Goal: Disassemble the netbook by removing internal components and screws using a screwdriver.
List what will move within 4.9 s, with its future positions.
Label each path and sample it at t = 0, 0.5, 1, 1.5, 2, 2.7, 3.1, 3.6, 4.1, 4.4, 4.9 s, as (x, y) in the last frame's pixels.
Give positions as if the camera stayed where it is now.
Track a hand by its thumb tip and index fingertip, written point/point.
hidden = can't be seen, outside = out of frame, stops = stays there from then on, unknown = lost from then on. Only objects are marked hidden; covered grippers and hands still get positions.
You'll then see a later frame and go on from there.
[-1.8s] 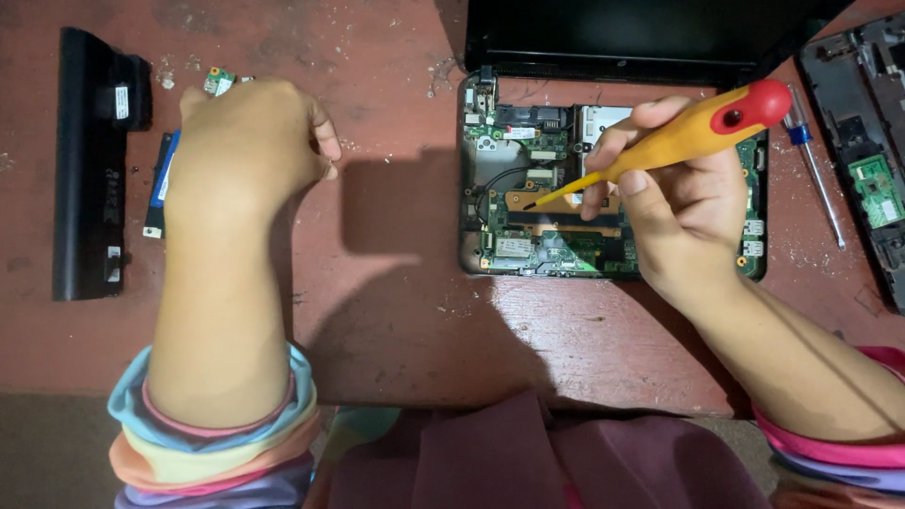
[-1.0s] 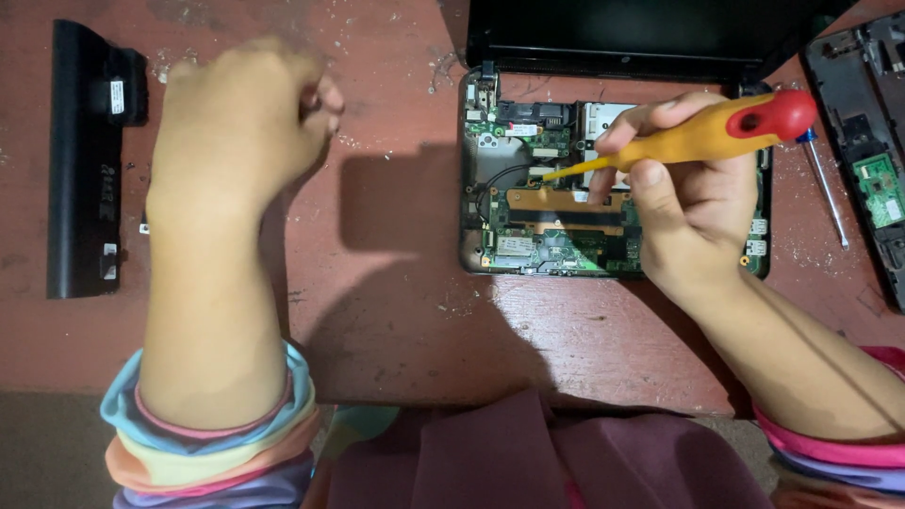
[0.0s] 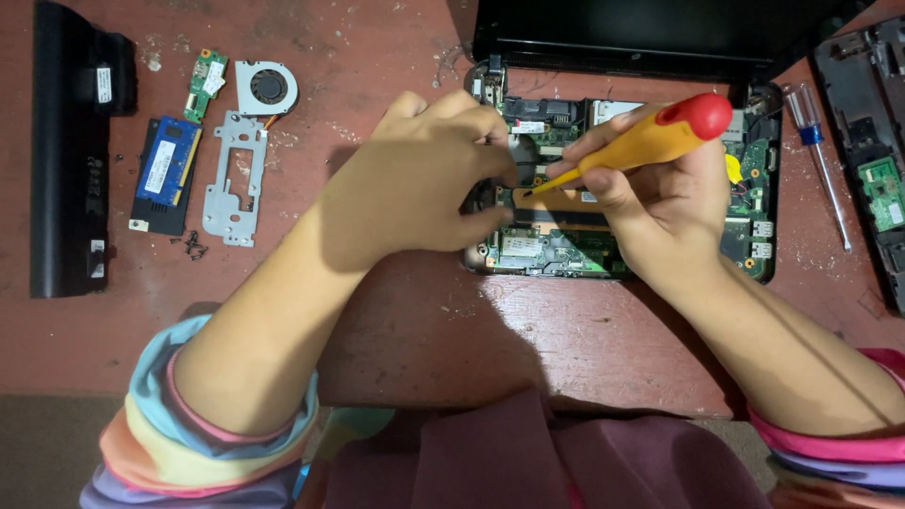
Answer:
yellow screwdriver with red cap: (633, 147) (566, 136) (581, 122) (589, 126) (601, 126) (582, 134) (597, 131) (617, 141) (580, 130) (611, 140) (607, 133)
left hand: (507, 213)/(509, 183) (512, 234)/(502, 173) stops
right hand: (591, 169)/(619, 132) (533, 180)/(545, 124) (540, 154)/(552, 165) (555, 165)/(571, 95) (556, 148)/(564, 136) (544, 167)/(554, 122) (580, 171)/(559, 120) (556, 164)/(583, 132) (548, 168)/(577, 84) (585, 176)/(574, 155) (572, 170)/(580, 98)

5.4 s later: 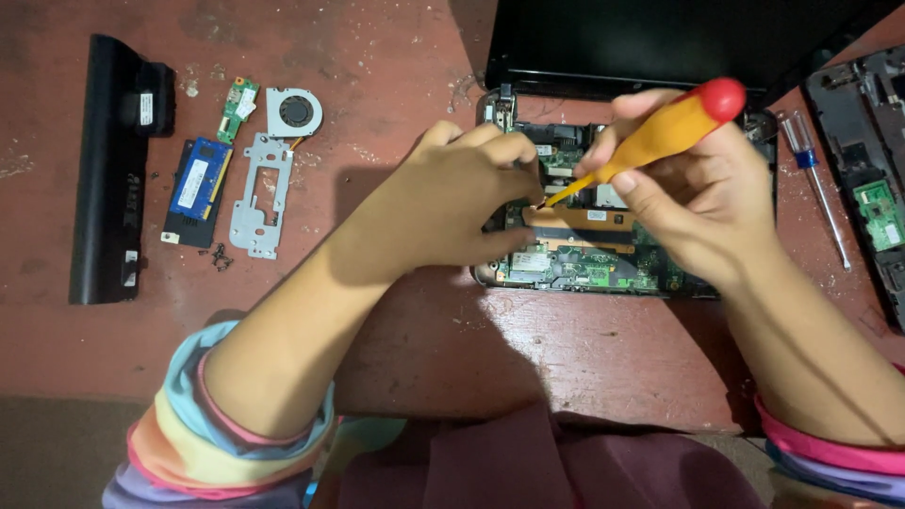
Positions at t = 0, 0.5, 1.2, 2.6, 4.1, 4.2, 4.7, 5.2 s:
yellow screwdriver with red cap: (651, 143) (701, 129) (679, 141) (624, 150) (737, 131) (746, 126) (748, 118) (735, 114)
left hand: (528, 242)/(528, 203) (530, 189)/(518, 207) (518, 186)/(514, 196) (520, 198)/(513, 201) (519, 178)/(526, 193) (511, 172)/(530, 179) (389, 143)/(387, 146) (323, 160)/(320, 173)
right hand: (615, 176)/(620, 109) (654, 163)/(677, 95) (631, 174)/(655, 116) (590, 178)/(614, 125) (686, 142)/(728, 107) (707, 134)/(752, 98) (696, 126)/(741, 93) (684, 123)/(723, 90)

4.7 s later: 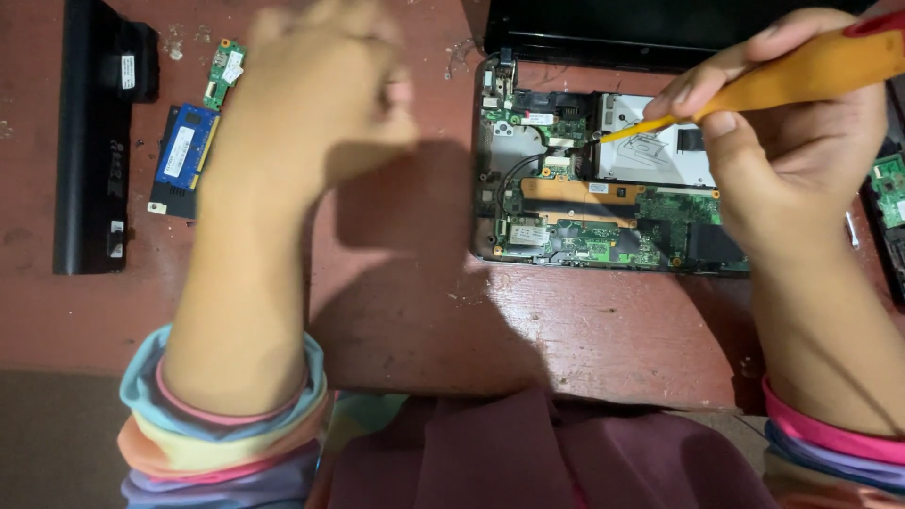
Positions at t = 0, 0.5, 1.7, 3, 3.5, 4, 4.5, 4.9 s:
yellow screwdriver with red cap: (771, 83) (756, 80) (673, 119) (653, 130) (664, 130) (664, 109) (670, 123) (655, 125)
left hand: (387, 113)/(385, 116) (318, 132)/(316, 147) (529, 228)/(525, 183) (530, 225)/(525, 190) (535, 225)/(538, 183) stops
right hand: (714, 94)/(765, 56) (701, 91)/(746, 53) (626, 144)/(670, 91) (627, 159)/(609, 145) (603, 145)/(616, 139) (634, 138)/(628, 89) (621, 120)/(652, 95) (594, 156)/(651, 90)

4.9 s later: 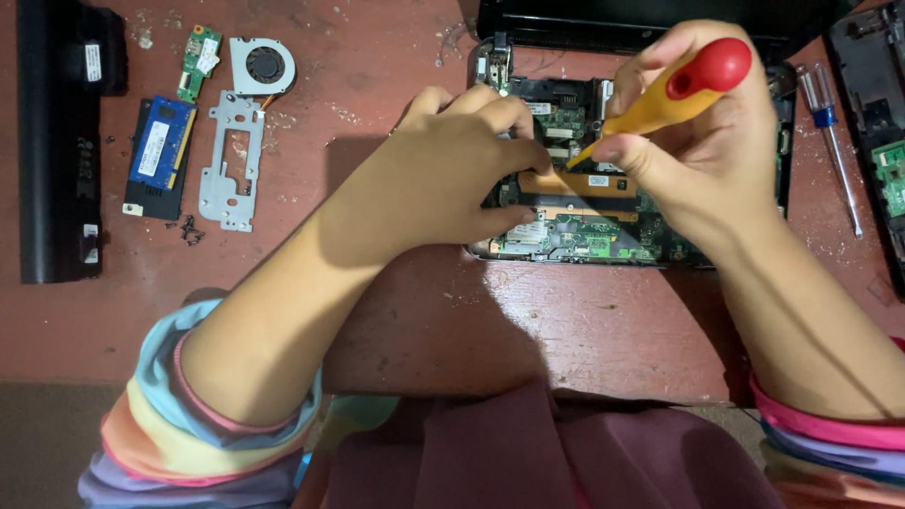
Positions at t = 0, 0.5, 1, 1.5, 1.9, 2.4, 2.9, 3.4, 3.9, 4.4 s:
yellow screwdriver with red cap: (659, 107) (662, 87) (674, 109) (660, 85) (677, 111) (649, 100) (724, 60) (747, 47) (804, 49) (794, 50)
left hand: (526, 214)/(541, 169) (526, 215)/(535, 168) (524, 214)/(538, 170) (522, 215)/(533, 174) (524, 213)/(535, 173) (523, 215)/(538, 169) (551, 214)/(559, 157) (509, 140)/(516, 147) (301, 115)/(300, 104) (302, 126)/(307, 113)
right hand: (594, 142)/(655, 70) (636, 118)/(628, 62) (610, 127)/(633, 98) (620, 124)/(625, 72) (616, 129)/(637, 123) (617, 133)/(617, 73) (686, 88)/(711, 19) (709, 73)/(752, 7) (808, 52)/(800, 33) (789, 52)/(807, 38)

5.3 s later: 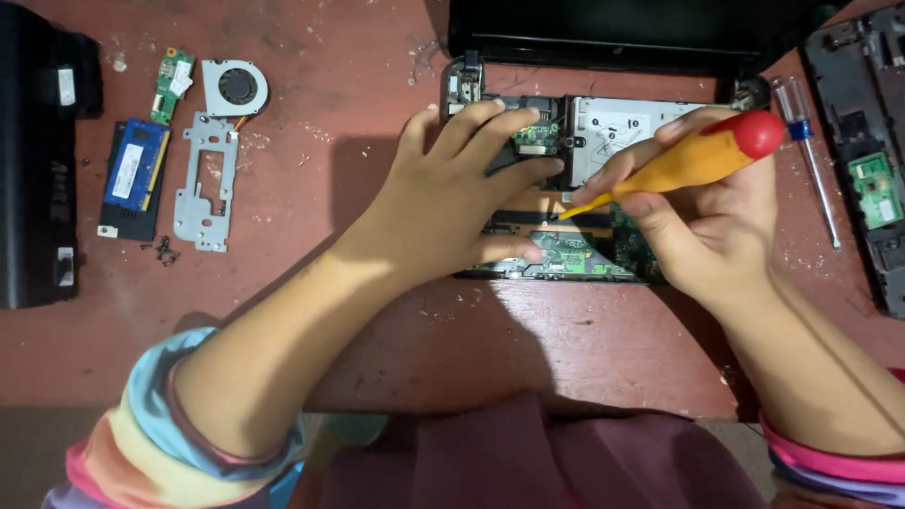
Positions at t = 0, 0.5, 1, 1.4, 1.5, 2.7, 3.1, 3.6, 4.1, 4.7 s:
yellow screwdriver with red cap: (673, 170) (670, 164) (665, 184) (623, 199) (627, 188) (660, 163) (667, 181) (665, 208) (659, 175) (660, 200)
right hand: (632, 198)/(668, 150) (618, 195)/(668, 141) (591, 209)/(677, 151) (586, 216)/(578, 202) (588, 209)/(577, 211) (607, 189)/(627, 145) (605, 203)/(612, 174) (591, 213)/(593, 173) (601, 201)/(616, 135) (602, 208)/(606, 161)

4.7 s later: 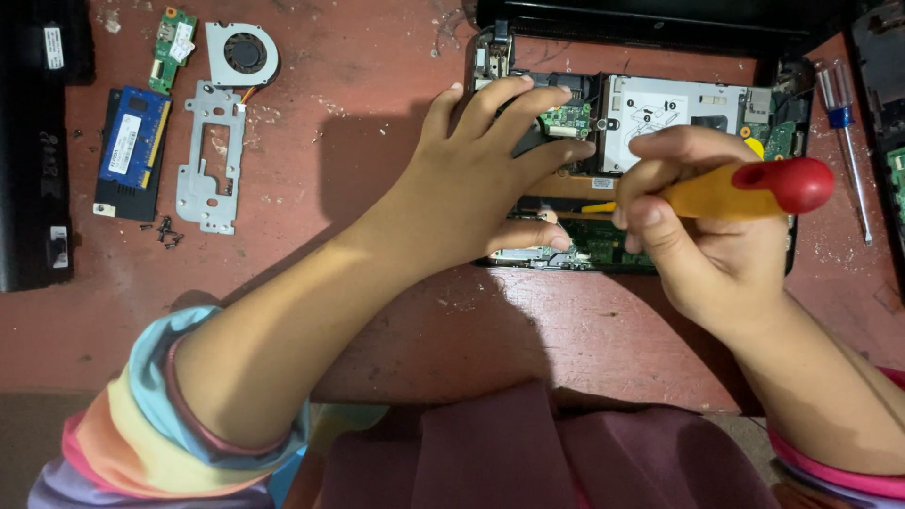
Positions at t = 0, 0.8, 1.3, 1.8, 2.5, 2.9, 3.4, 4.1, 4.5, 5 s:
yellow screwdriver with red cap: (707, 195) (694, 169) (695, 180) (674, 163) (667, 184) (668, 168) (687, 188) (691, 170) (785, 155) (823, 145)
tiny heatsink screw: (573, 211) (574, 209) (576, 208) (575, 206) (568, 207) (572, 208) (572, 208) (572, 207) (570, 201) (378, 120)
left hand: (559, 247)/(580, 147) (562, 243)/(585, 149) (568, 242)/(586, 147) (561, 241)/(583, 148) (560, 242)/(580, 147) (563, 242)/(579, 146) (562, 244)/(581, 147) (559, 241)/(582, 145) (581, 225)/(586, 192) (370, 114)/(364, 112)
right hand: (642, 202)/(646, 151) (642, 191)/(637, 113) (627, 196)/(631, 121) (632, 195)/(634, 113) (608, 224)/(638, 120) (634, 192)/(626, 124) (628, 204)/(610, 150) (645, 196)/(635, 132) (724, 172)/(742, 102) (757, 161)/(795, 89)

